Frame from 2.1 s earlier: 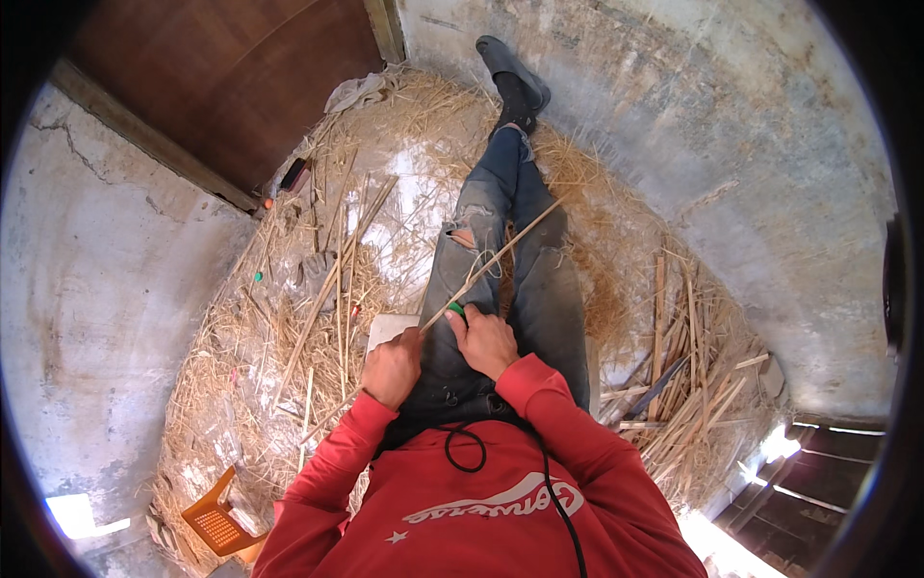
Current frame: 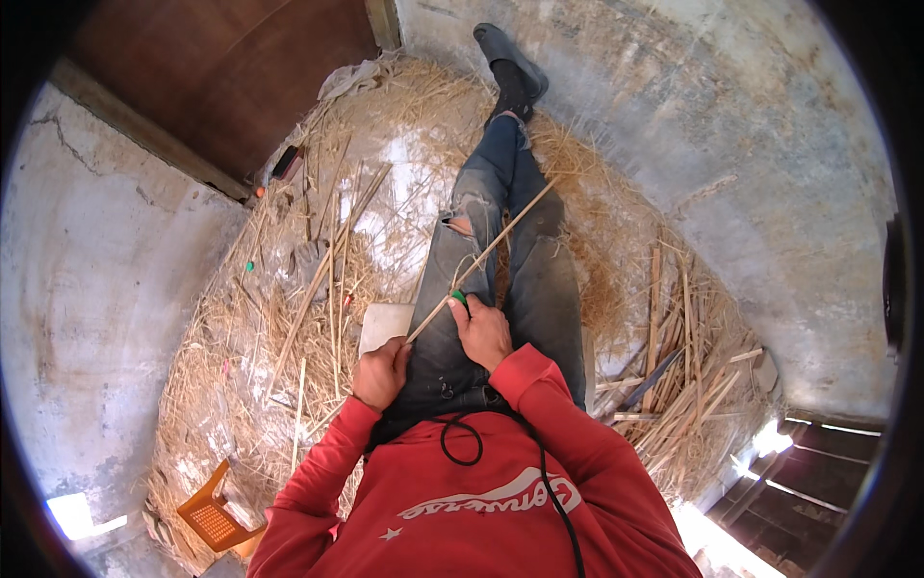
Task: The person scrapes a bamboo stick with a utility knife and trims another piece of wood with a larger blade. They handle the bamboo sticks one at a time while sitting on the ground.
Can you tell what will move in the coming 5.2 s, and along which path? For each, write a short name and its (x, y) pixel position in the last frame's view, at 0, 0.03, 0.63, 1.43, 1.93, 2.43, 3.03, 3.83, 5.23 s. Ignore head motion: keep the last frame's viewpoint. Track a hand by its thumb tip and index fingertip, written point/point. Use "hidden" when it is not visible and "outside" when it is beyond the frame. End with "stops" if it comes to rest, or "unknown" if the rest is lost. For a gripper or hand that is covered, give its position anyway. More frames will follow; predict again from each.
long thin bamboo strip: (440, 308) (441, 307) (434, 318) (439, 315) (439, 316) (437, 315) (517, 290) (479, 205) (600, 162)
green utility knife: (461, 298) (461, 297) (458, 303) (478, 313) (476, 290) (581, 260) (626, 263) (621, 338) (625, 320)
left hand: (406, 347)/(404, 343) (407, 346)/(407, 343) (404, 353)/(404, 344) (406, 345)/(408, 340) (405, 349)/(406, 339) (401, 351)/(402, 343) (449, 331)/(450, 321) (536, 210)/(536, 198) (605, 179)/(606, 176)
right hand: (451, 302)/(463, 311) (452, 302)/(462, 310) (451, 310)/(470, 318) (459, 319)/(477, 316) (457, 298)/(466, 298) (582, 241)/(580, 249) (572, 245)/(559, 247) (614, 328)/(625, 334) (619, 412)/(623, 409)

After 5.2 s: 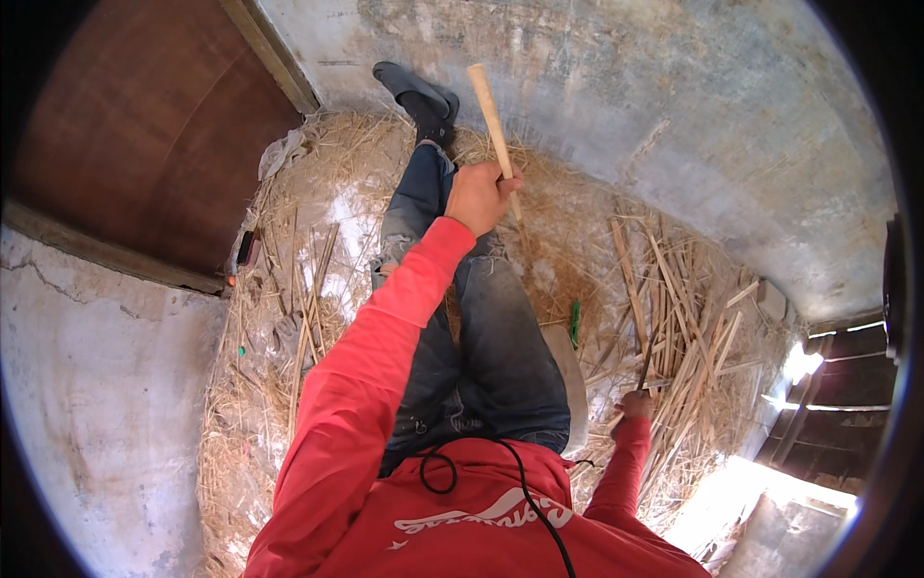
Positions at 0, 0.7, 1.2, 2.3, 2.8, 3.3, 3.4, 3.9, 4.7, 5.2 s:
long thin bamboo strip: (505, 166) (522, 161) (539, 166) (533, 159) (532, 151) (517, 147) (519, 146) (535, 140) (532, 140) (519, 147)
machete with dark blade: (645, 368) (548, 281) (558, 285) (558, 303) (634, 226) (562, 261) (577, 251) (554, 273) (561, 263) (559, 258)
left hand: (516, 181)/(516, 177) (529, 179)/(526, 173) (538, 183)/(539, 176) (537, 175)/(532, 171) (541, 164)/(539, 159) (531, 162)/(528, 157) (531, 160)/(527, 155) (541, 153)/(539, 149) (539, 153)/(535, 148) (530, 153)/(526, 148)
right hand: (624, 395)/(629, 391) (554, 316)/(554, 304) (573, 315)/(577, 298) (563, 325)/(564, 315) (611, 290)/(608, 266) (562, 283)/(558, 279) (575, 270)/(568, 265) (551, 290)/(551, 287) (559, 284)/(557, 283) (550, 293)/(558, 278)

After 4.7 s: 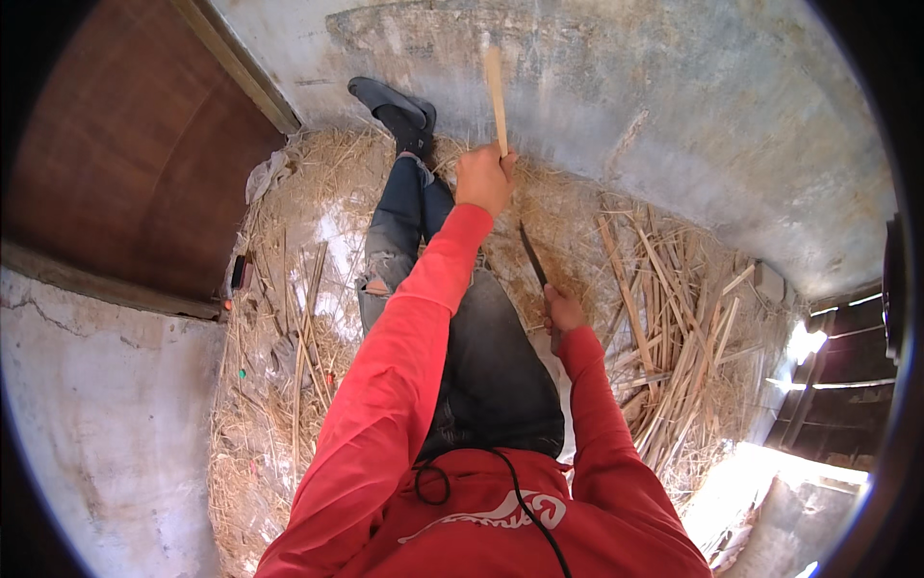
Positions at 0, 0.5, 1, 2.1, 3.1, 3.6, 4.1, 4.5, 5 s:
long thin bamboo strip: (502, 147) (491, 156) (480, 160) (417, 244) (439, 372) (429, 321) (416, 313) (401, 352) (393, 313)
green utility knife: (564, 316) (564, 316) (564, 316) (564, 316) (588, 323) (498, 299) (394, 341) (473, 247) (388, 324)
machete with dark blade: (539, 272) (535, 261) (553, 274) (647, 330) (594, 359) stops
left hand: (510, 160)/(506, 155) (501, 161)/(498, 156) (491, 164)/(487, 159) (343, 257)/(347, 248) (441, 376)/(433, 367) (417, 340)/(420, 337) (407, 340)/(405, 332) (395, 366)/(391, 356) (383, 339)/(380, 321)
right hand: (546, 289)/(545, 288) (538, 298)/(546, 283) (563, 300)/(560, 298) (627, 360)/(641, 355) (587, 320)/(597, 320) (518, 297)/(518, 295) (420, 341)/(448, 339) (488, 246)/(507, 257) (419, 320)/(448, 316)

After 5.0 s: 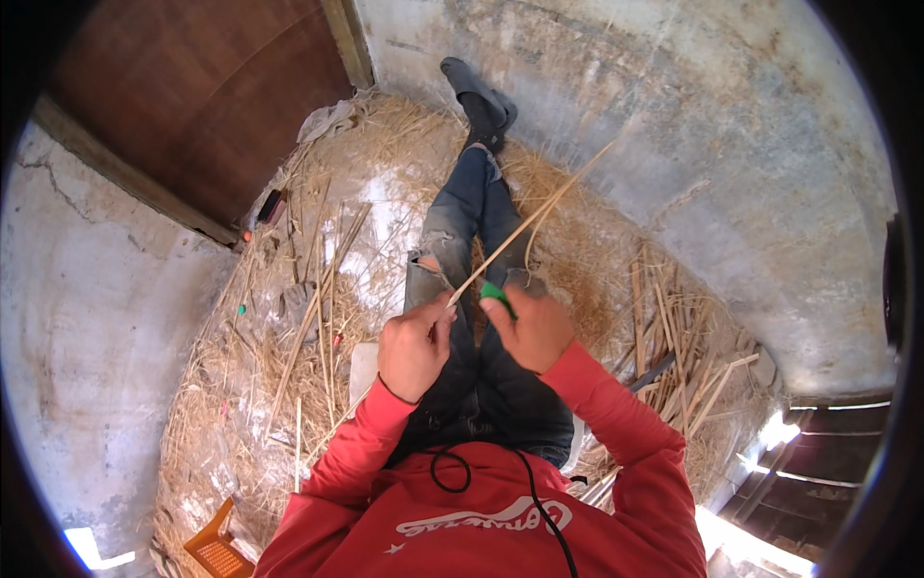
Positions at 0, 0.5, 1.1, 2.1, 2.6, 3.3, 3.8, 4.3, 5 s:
long thin bamboo strip: (462, 289) (473, 283) (436, 306) (403, 342) (433, 296) (462, 292) (419, 307) (425, 302) (449, 299)
green utility knife: (497, 296) (489, 290) (607, 249) hidden hidden (492, 281) (703, 299) (523, 325) (596, 412)
left hand: (445, 312)/(446, 294) (447, 324)/(452, 305) (421, 336)/(425, 324) (380, 365)/(383, 356) (426, 318)/(425, 300) (443, 322)/(446, 309) (400, 337)/(399, 322) (409, 337)/(409, 321) (430, 344)/(451, 339)
right hand: (488, 303)/(510, 307) (486, 296)/(505, 296) (604, 255)/(606, 263) (657, 229)/(657, 243) (594, 250)/(592, 260) (504, 281)/(520, 285) (692, 289)/(696, 300) (524, 332)/(533, 320) (586, 412)/(599, 403)

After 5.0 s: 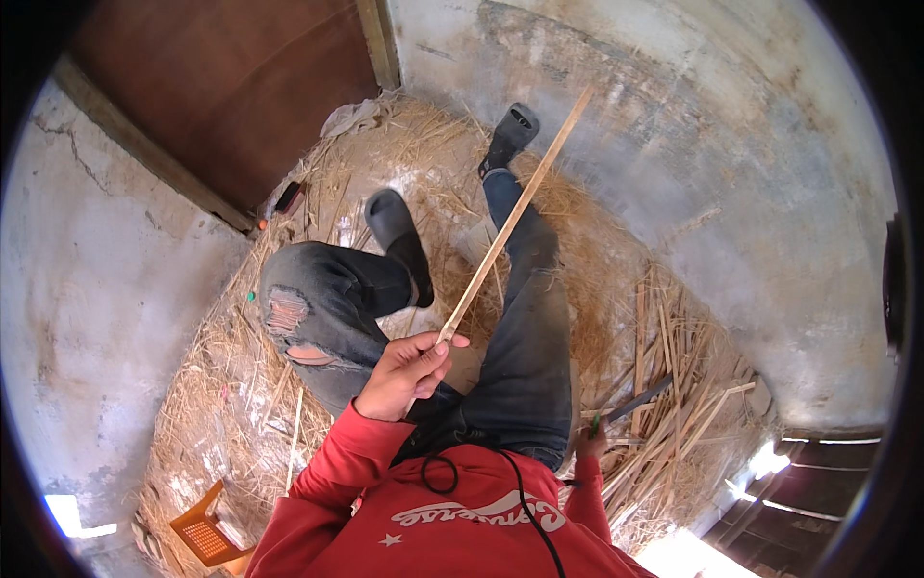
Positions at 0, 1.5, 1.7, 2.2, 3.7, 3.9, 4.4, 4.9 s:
long thin bamboo strip: (465, 303) (522, 162) (504, 155) (510, 155) (526, 179) (531, 176) (510, 177) (512, 191)
green utility knife: (593, 426) (581, 116) (574, 149) (522, 175) (590, 131) (595, 126) (530, 188) (573, 162)
left hand: (444, 344)/(464, 341) (518, 170)/(533, 165) (502, 164)/(518, 158) (501, 171)/(516, 167) (507, 201)/(525, 195) (510, 197)/(529, 194) (498, 193)/(513, 185) (497, 208)/(514, 204)
right hand: (584, 426)/(597, 418) (565, 117)/(555, 121) (564, 149)/(568, 156) (513, 178)/(531, 187) (570, 126)/(571, 149) (573, 124)/(572, 145) (525, 188)/(538, 199) (570, 156)/(581, 177)

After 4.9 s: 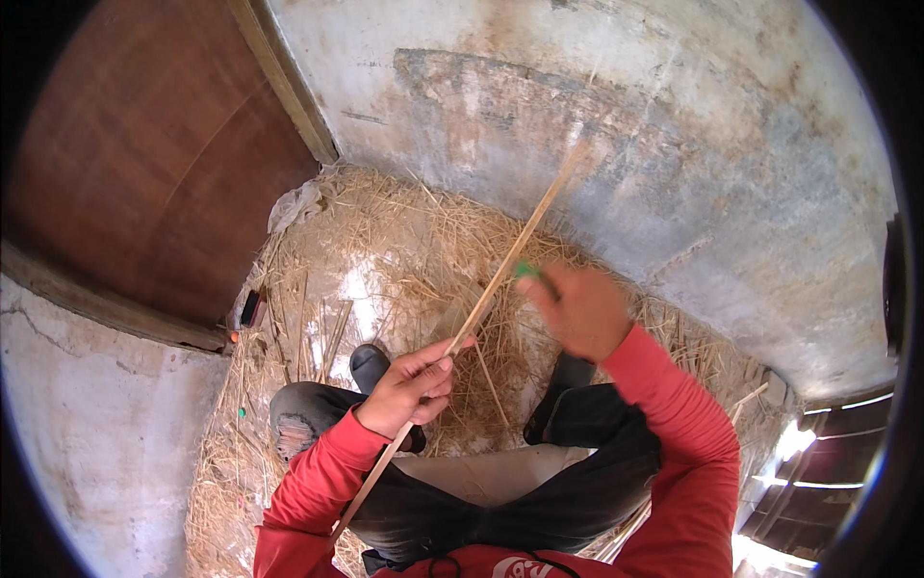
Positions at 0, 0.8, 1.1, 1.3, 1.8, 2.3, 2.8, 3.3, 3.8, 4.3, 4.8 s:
long thin bamboo strip: (465, 331) (444, 340) (450, 326) (457, 325) (482, 320) (490, 328) (463, 322) (470, 335) (459, 365) (477, 360) (482, 349)
green utility knife: (534, 276) (694, 224) (770, 301) (851, 460) (600, 221) (600, 210) (517, 299) (517, 292) (657, 233) (599, 228) (575, 261)
left hand: (450, 363)/(470, 342) (423, 378)/(446, 355) (433, 362)/(458, 340) (435, 362)/(462, 341) (454, 368)/(479, 344) (477, 357)/(495, 332) (463, 338)/(481, 323) (464, 358)/(480, 342) (440, 401)/(462, 386) (457, 389)/(480, 376) (463, 381)/(478, 353)
right hand: (529, 277)/(546, 287) (709, 188)/(693, 217) unknown

